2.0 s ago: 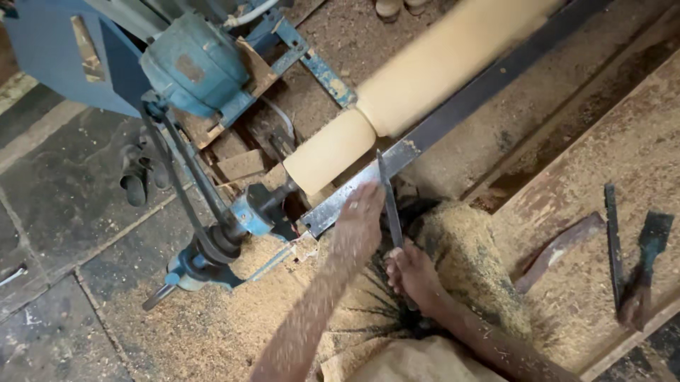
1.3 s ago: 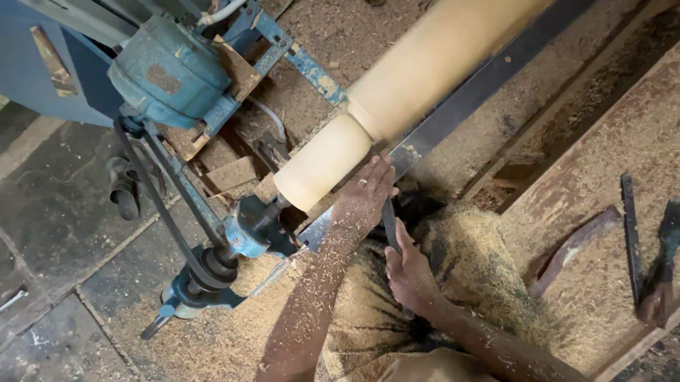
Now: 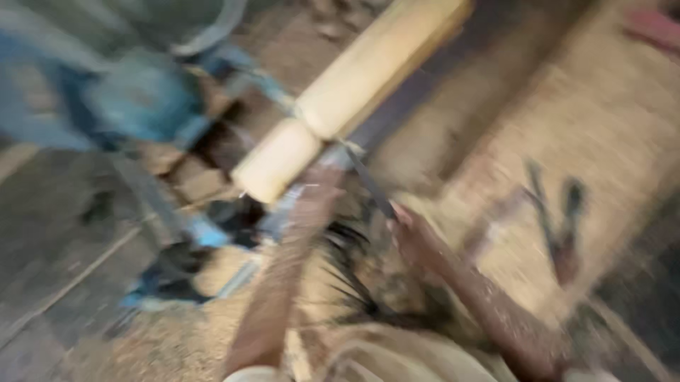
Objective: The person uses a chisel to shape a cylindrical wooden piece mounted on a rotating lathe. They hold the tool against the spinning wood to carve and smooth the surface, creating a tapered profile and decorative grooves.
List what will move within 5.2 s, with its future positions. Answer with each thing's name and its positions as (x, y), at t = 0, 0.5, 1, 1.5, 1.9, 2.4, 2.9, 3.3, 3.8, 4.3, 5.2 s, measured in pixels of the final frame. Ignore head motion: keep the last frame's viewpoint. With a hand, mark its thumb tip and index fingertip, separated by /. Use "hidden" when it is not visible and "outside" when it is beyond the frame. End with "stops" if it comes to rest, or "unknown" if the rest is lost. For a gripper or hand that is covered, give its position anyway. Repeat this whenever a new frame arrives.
long flat steel chisel with angled tip: (385, 204) (483, 262) (485, 236) stops
narrow dark steel chisel with square tip: (542, 212) (542, 212) (546, 219) (519, 214) (352, 201) (348, 190) (344, 191) (335, 193) (339, 194) (372, 167) (360, 183)
left hand: (334, 193)/(332, 169) (271, 292)/(267, 276) (284, 296)/(259, 281) (366, 181)/(337, 159) (338, 187)/(347, 162) (337, 179)/(343, 154) (337, 176)/(342, 152) (339, 177)/(339, 151) (338, 176)/(339, 152) (346, 174)/(343, 144) (343, 168)/(339, 146)
right hand: (391, 222)/(386, 197) (490, 274)/(493, 270) (532, 220)/(546, 223) (515, 235)/(514, 231) (361, 206)/(353, 209) (359, 204)/(360, 185) (356, 204)/(360, 185) (343, 206)/(353, 186) (348, 204)/(343, 190) (388, 182)/(381, 163) (370, 193)/(368, 174)

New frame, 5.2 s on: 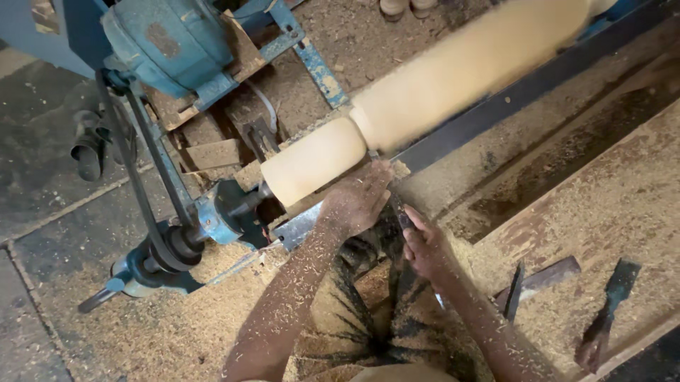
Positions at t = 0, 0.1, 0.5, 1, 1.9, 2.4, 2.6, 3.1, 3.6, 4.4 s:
narrow dark steel chisel with square tip: (406, 226) (399, 228) (375, 236) (352, 238) (361, 236) (388, 229) (395, 225) (410, 217) (407, 224) (369, 231)
left hand: (384, 194)/(386, 168) (383, 191)/(385, 166) (381, 189)/(382, 162) (377, 187)/(378, 166) (377, 187)/(377, 173) (381, 194)/(380, 171) (381, 200)/(385, 169) (384, 211)/(386, 173) (390, 210)/(395, 176) (382, 192)/(381, 166)
right hand: (405, 227)/(405, 203) (401, 232)/(402, 211) (380, 236)/(388, 213) (360, 236)/(372, 212) (366, 227)/(370, 208) (395, 232)/(397, 212) (402, 230)/(403, 212) (418, 224)/(415, 205) (410, 234)/(412, 213) (381, 236)/(392, 213)

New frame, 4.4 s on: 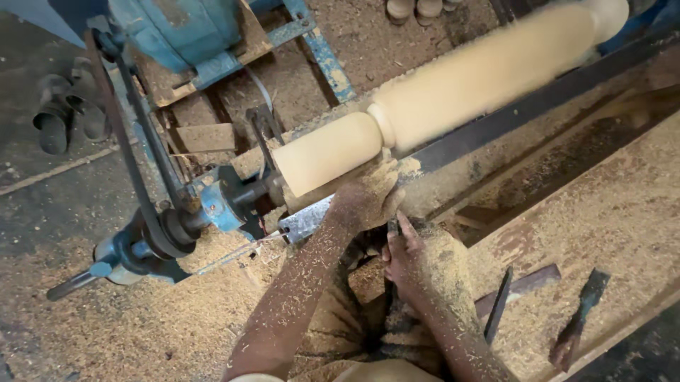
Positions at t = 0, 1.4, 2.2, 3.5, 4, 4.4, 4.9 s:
narrow dark steel chisel with square tip: (392, 231) (381, 238) (553, 334) (531, 306) stops
wide chisel with wooden handle: (579, 318) (579, 318) (579, 318) (412, 203) (403, 214) (388, 223) (401, 216)
left hand: (399, 193)/(399, 167) (397, 192)/(392, 177) (375, 272)/(371, 261) (376, 185)/(391, 175) (350, 178)/(372, 166) (334, 189)/(354, 175) (347, 172)/(370, 164)
right hand: (389, 236)/(398, 214) (376, 228)/(371, 209) (518, 338)/(525, 330) (435, 233)/(430, 205) (418, 252)/(423, 216) (398, 262)/(406, 225) (419, 252)/(421, 215)

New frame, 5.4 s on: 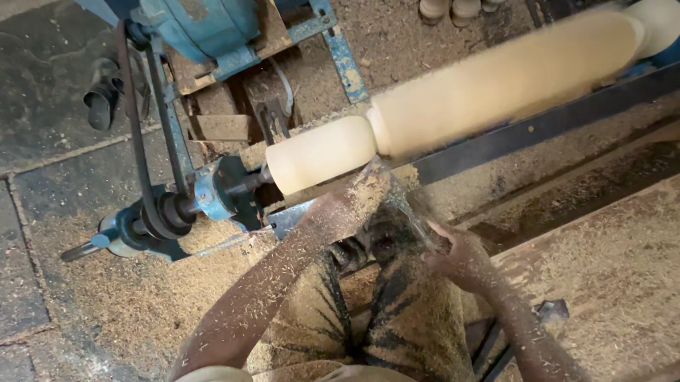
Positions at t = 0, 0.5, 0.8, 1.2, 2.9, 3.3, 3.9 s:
wide chisel with wooden handle: (414, 218) (430, 205) (433, 201) (430, 210) (376, 232) (399, 223) (408, 251)
left hand: (344, 170)/(369, 161) (346, 181)/(366, 174) (351, 179)/(371, 174) (367, 199)/(387, 183) (366, 199)/(370, 177) (372, 211)/(382, 192) (388, 220)/(392, 190)
right hand: (426, 252)/(428, 210) (444, 240)/(451, 215) (452, 234)/(461, 235) (446, 248)/(444, 218) (372, 275)/(390, 239) (398, 266)/(414, 231) (419, 275)/(403, 266)

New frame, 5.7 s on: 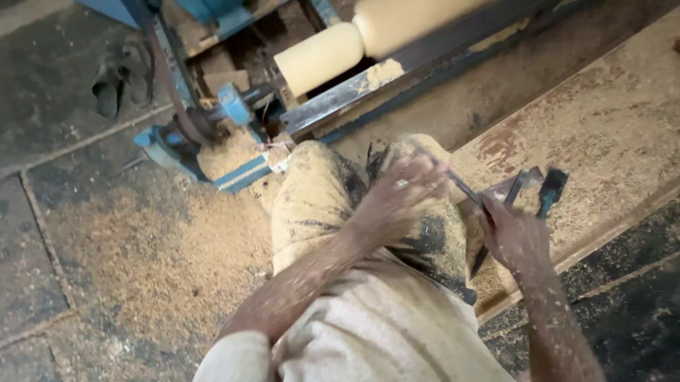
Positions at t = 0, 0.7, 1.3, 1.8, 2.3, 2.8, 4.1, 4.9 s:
long flat steel chisel with angled tip: (473, 196) (348, 167) (346, 160) (348, 157) (345, 148) (353, 152) stops
left hand: (417, 205)/(437, 187) (319, 149)/(330, 128) (322, 131)/(329, 110) (327, 132)/(330, 115) (304, 165)/(320, 119) (337, 151)/(337, 123) (330, 138)/(333, 117) (330, 137)/(332, 116)
right hand: (481, 220)/(485, 202) (357, 191)/(355, 199) (352, 180)/(354, 159) (358, 178)/(358, 156) (363, 175)/(360, 153) stops

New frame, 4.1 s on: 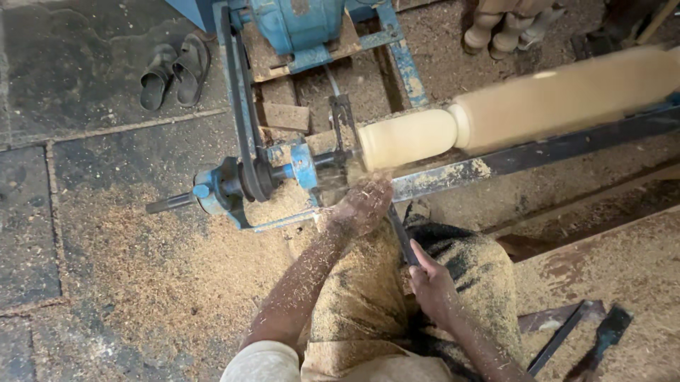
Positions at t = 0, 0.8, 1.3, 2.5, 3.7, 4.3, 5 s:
long flat steel chisel with angled tip: (404, 240) (405, 238) (405, 238) (405, 244) (413, 235) (370, 248) (407, 243)
left hand: (379, 208)/(388, 189) (380, 208)/(389, 188) (378, 207)/(386, 187) (382, 206)/(389, 183) (386, 199)/(389, 179) (292, 298)/(286, 276) (385, 211)/(405, 200)
right hand: (412, 270)/(414, 240) (416, 267)/(414, 237) (416, 266)/(415, 236) (411, 267)/(412, 240) (425, 257)/(421, 229) (397, 282)/(396, 257) (409, 274)/(414, 247)

